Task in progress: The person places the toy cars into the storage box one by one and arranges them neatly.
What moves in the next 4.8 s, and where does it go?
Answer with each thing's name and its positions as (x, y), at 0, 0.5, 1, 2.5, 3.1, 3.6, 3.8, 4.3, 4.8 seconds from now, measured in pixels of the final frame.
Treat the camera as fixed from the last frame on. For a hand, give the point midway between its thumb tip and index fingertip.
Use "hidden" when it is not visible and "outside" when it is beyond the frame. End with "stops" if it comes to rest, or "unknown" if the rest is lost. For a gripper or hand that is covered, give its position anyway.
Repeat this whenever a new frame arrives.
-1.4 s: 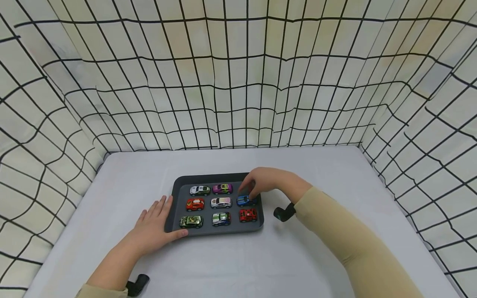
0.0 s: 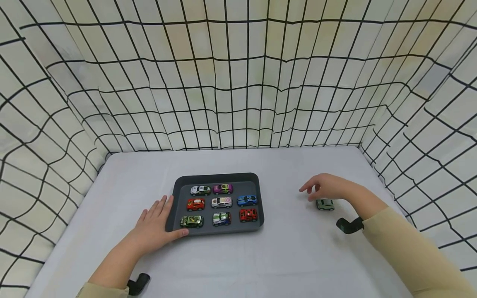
pale green toy car: (325, 204) (325, 204) (324, 204) (305, 198) (277, 189) (258, 184) (252, 183) (248, 188) (248, 188)
right hand: (295, 196) (312, 201) (312, 204) (293, 196) (265, 187) (246, 182) (240, 181) (235, 186) (235, 187)

